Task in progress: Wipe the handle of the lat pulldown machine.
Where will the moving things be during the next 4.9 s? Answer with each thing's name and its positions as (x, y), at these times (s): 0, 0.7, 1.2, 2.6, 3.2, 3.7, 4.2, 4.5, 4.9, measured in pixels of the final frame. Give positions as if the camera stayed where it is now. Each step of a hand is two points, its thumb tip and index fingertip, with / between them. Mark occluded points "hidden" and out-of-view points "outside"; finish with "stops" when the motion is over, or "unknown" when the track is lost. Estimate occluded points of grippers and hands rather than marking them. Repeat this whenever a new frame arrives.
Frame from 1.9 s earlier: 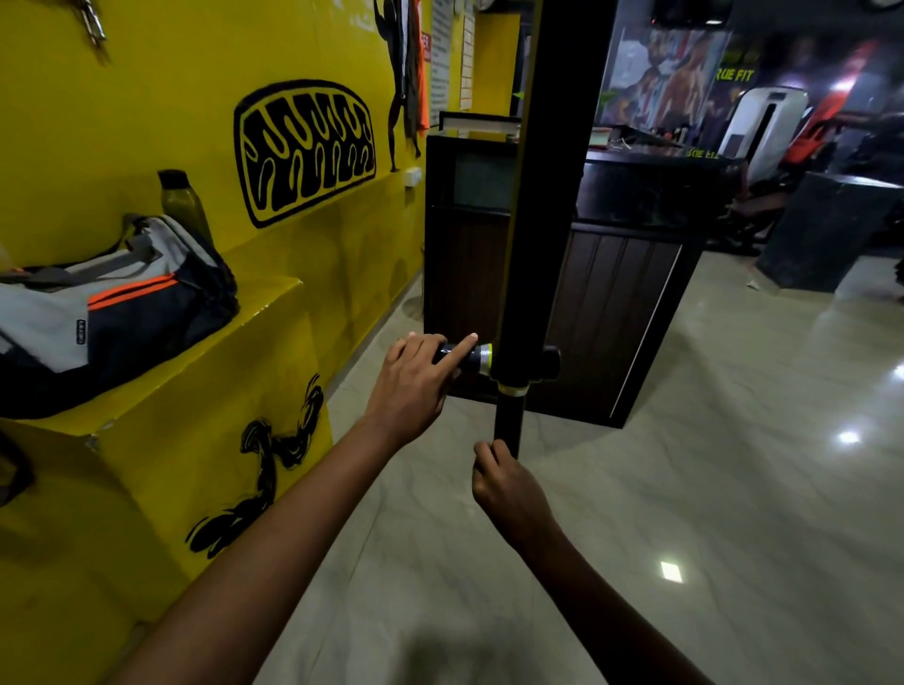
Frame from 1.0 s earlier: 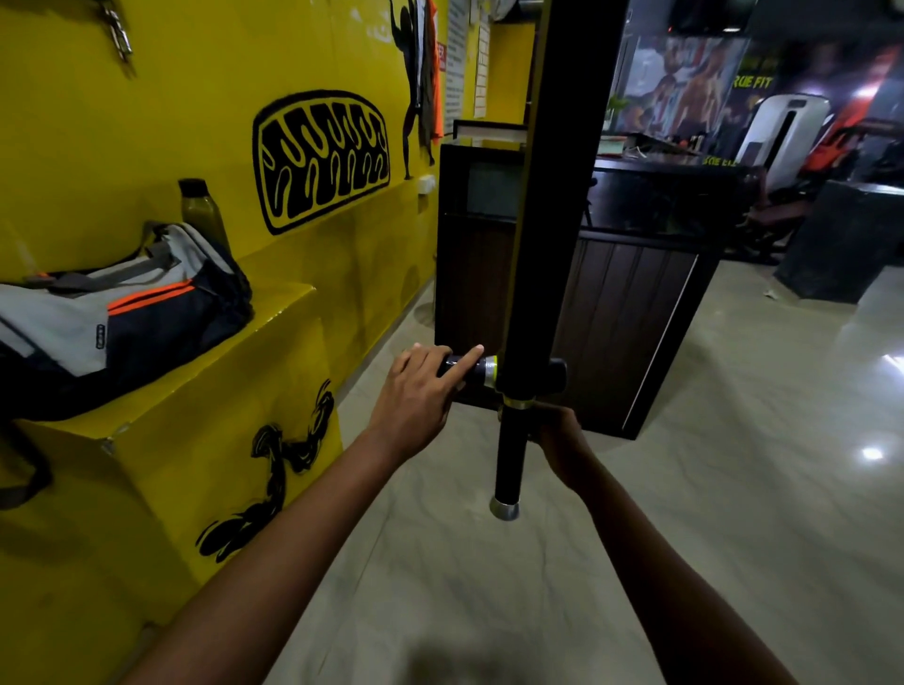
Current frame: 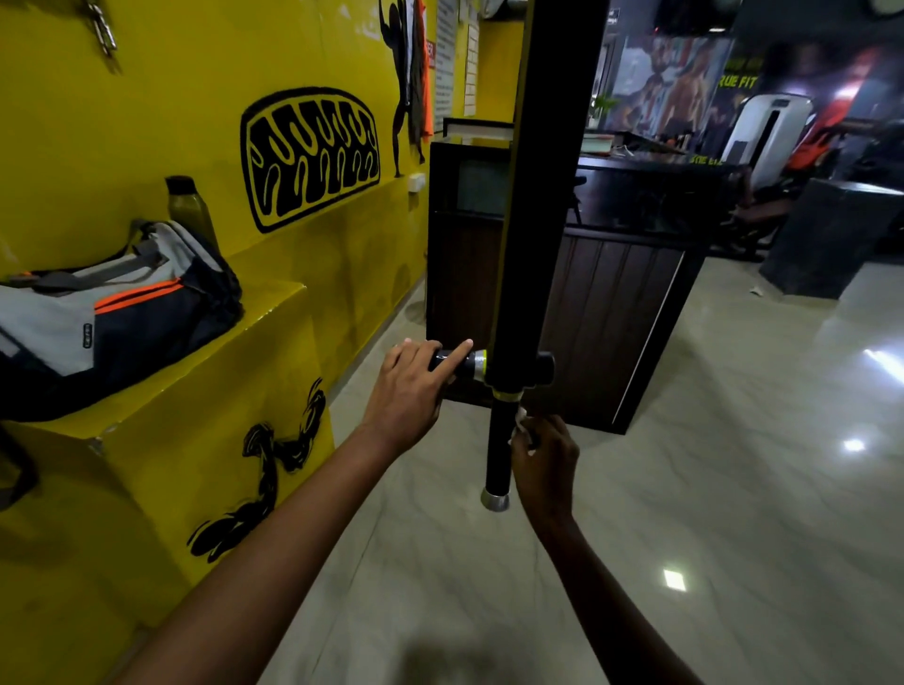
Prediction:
small white wipe: (521, 421) (489, 403) (483, 453) (480, 368) (438, 350) (442, 351) (446, 351) (435, 348) (422, 344)
left hand: (441, 375)/(460, 335) (440, 375)/(460, 334) (443, 375)/(460, 336) (522, 200)/(576, 139) (524, 191)/(573, 134) stops
right hand: (519, 435)/(517, 429) (511, 397)/(490, 400) (494, 454)/(484, 458) (483, 385)/(481, 355) (454, 404)/(453, 375) (428, 405)/(418, 371) (457, 407)/(454, 377) (428, 415)/(424, 387) (451, 353)/(447, 338)

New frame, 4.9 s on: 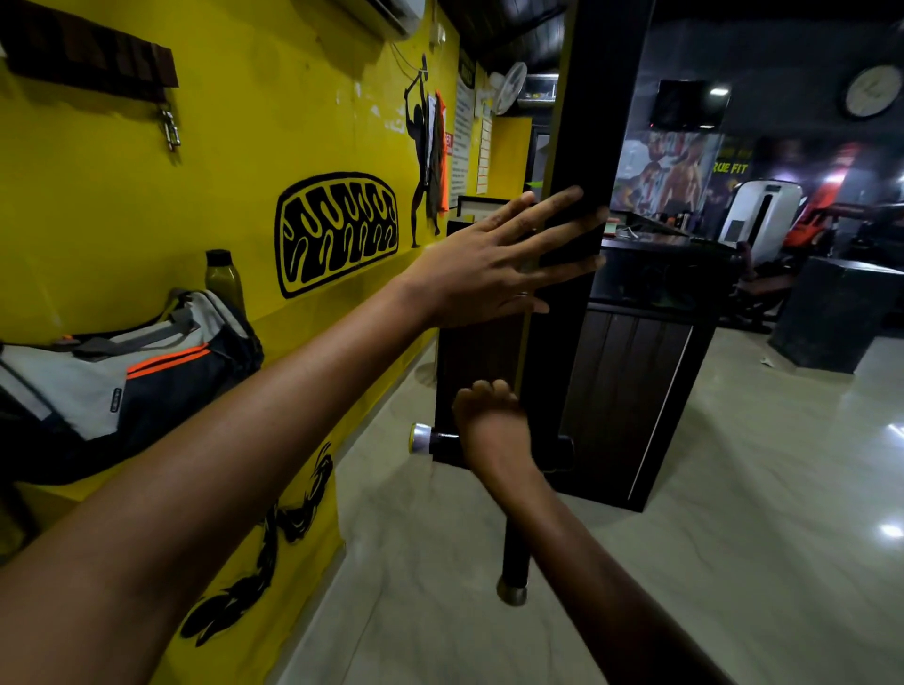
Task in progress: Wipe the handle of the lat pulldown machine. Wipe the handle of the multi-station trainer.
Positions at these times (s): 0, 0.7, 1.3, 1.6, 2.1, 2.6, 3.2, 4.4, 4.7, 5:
small white wipe: (442, 424) (420, 417) (432, 421) (449, 414) (460, 459) (438, 456) (415, 456) outside outside hidden
left hand: (547, 293)/(591, 244) (546, 294)/(591, 246) (545, 293)/(589, 245) (544, 303)/(587, 251) (536, 336)/(581, 278) (536, 336)/(583, 277) (536, 336)/(582, 282) outside outside unknown
right hand: (470, 435)/(467, 419) (431, 409)/(433, 414) (439, 416)/(437, 409) (466, 460)/(460, 424) (472, 492)/(468, 461) (454, 481)/(448, 456) (430, 481)/(425, 445) outside outside unknown

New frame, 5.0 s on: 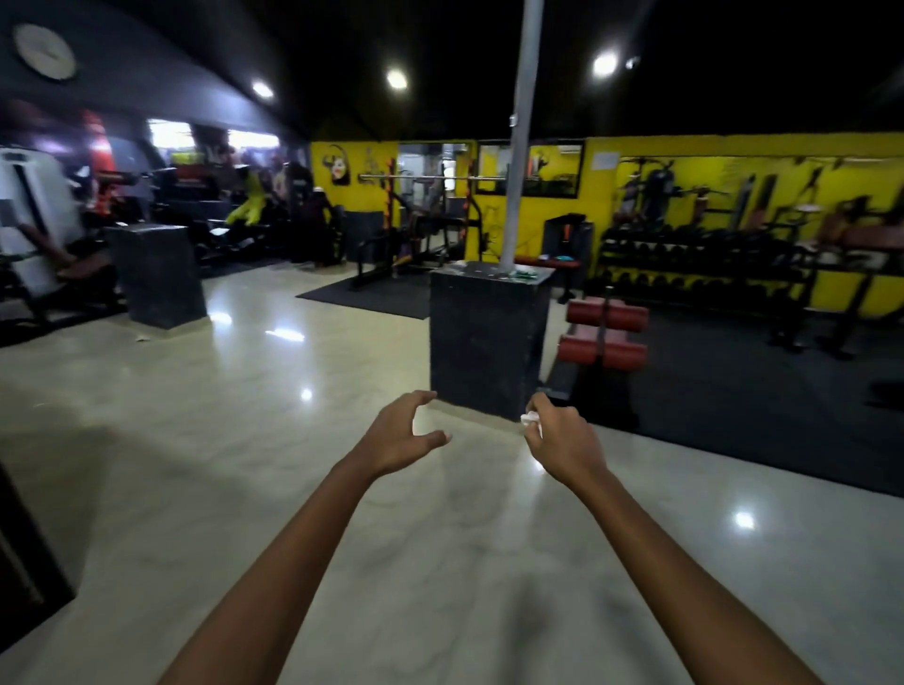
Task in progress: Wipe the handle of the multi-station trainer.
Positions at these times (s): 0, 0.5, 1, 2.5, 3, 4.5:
small white wipe: (531, 419) (688, 414) outside hidden hidden hidden
left hand: (450, 431)/(434, 389) (602, 407)/(599, 378) (810, 435)/(824, 409) unknown
right hand: (537, 423)/(536, 414) (701, 415)/(692, 404) outside unknown

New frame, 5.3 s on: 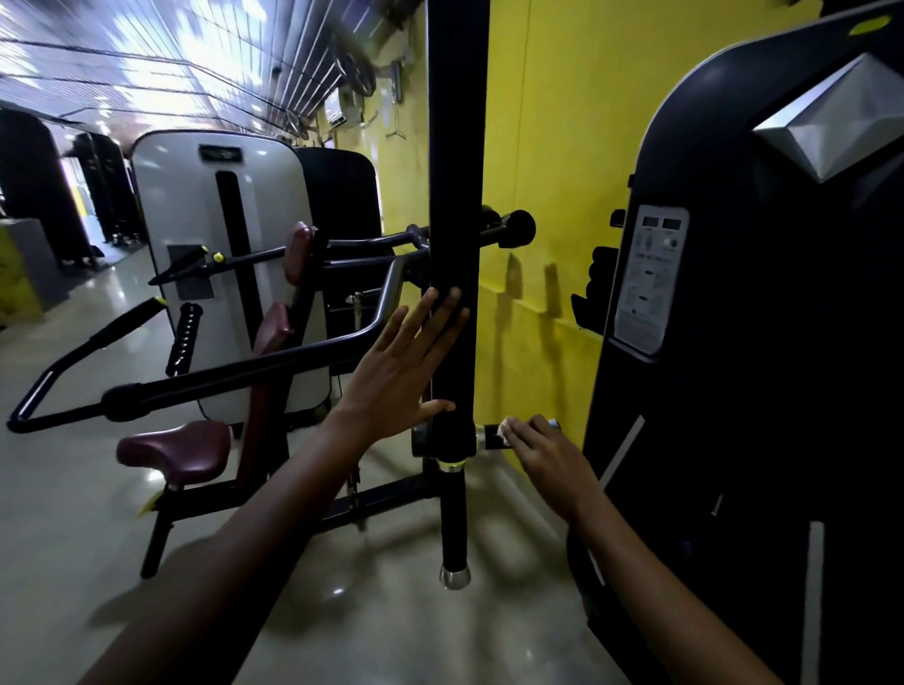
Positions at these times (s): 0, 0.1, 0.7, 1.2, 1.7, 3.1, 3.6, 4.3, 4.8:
small white wipe: (504, 431) (517, 429) (483, 434) (536, 431) hidden (515, 411) (485, 438) (495, 450) (529, 446)
left hand: (459, 403)/(457, 310) (458, 403)/(455, 310) (464, 404)/(457, 309) (459, 371)/(451, 305) (463, 362)/(454, 300) (462, 366)/(452, 302) (465, 375)/(453, 309) stops
right hand: (527, 447)/(511, 422) (540, 451)/(524, 421) (500, 456)/(485, 430) (548, 453)/(536, 429) (494, 422)/(486, 422) (528, 415)/(522, 413) (501, 474)/(490, 451) (509, 478)/(500, 462) (540, 473)/(533, 458)

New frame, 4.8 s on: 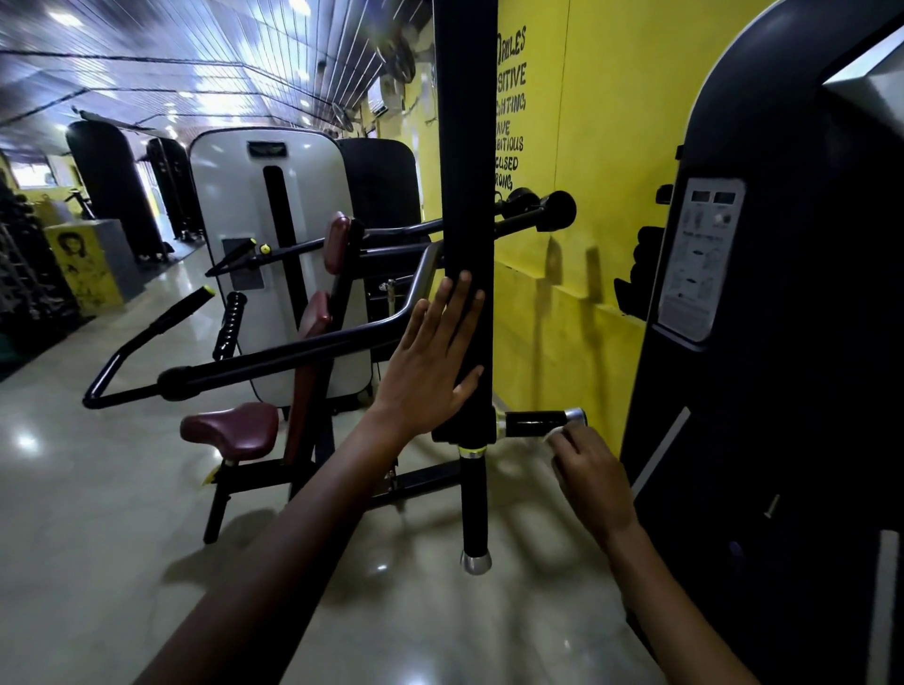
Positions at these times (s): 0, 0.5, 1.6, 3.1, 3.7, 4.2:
small white wipe: (554, 435) (463, 466) (465, 527) (465, 510) (468, 557) (482, 457)
right hand: (564, 463)/(557, 447) (480, 494)/(463, 468) (476, 569)/(472, 557) (475, 531)/(466, 518) (479, 586)/(468, 569) (489, 482)/(483, 457)

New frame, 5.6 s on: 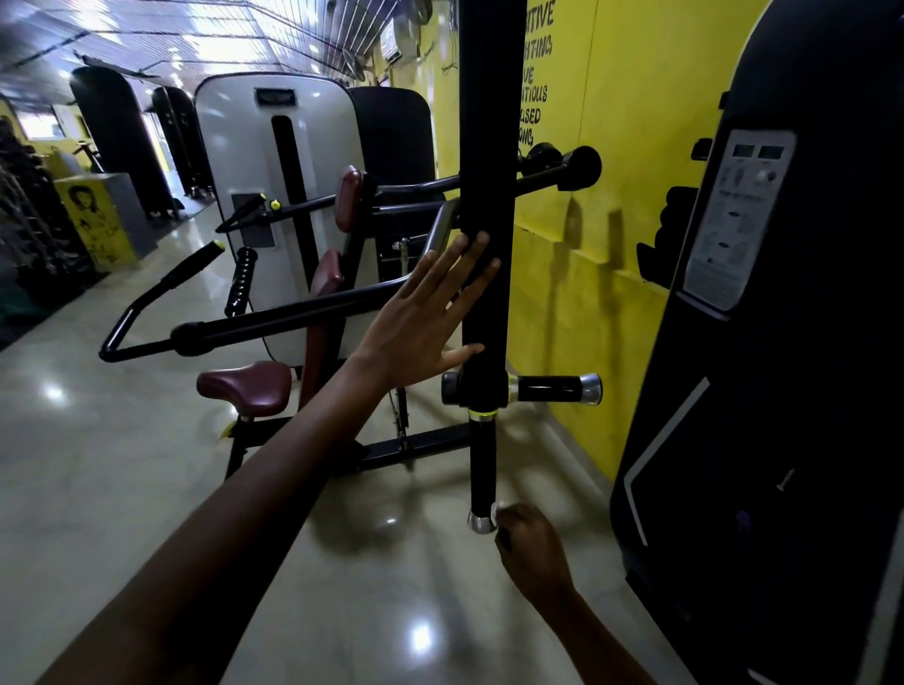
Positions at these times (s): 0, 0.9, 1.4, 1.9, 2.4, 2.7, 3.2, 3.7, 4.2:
small white wipe: (496, 514) (499, 488) (476, 428) hidden hidden hidden (474, 458) (471, 481) (504, 421)
right hand: (501, 550)/(496, 530) (507, 495)/(499, 507) (480, 439)/(480, 424) (489, 517)/(481, 501) (484, 517)/(474, 496) (485, 469)/(479, 467) (470, 473)/(470, 478) (475, 483)/(477, 482) (500, 431)/(487, 426)

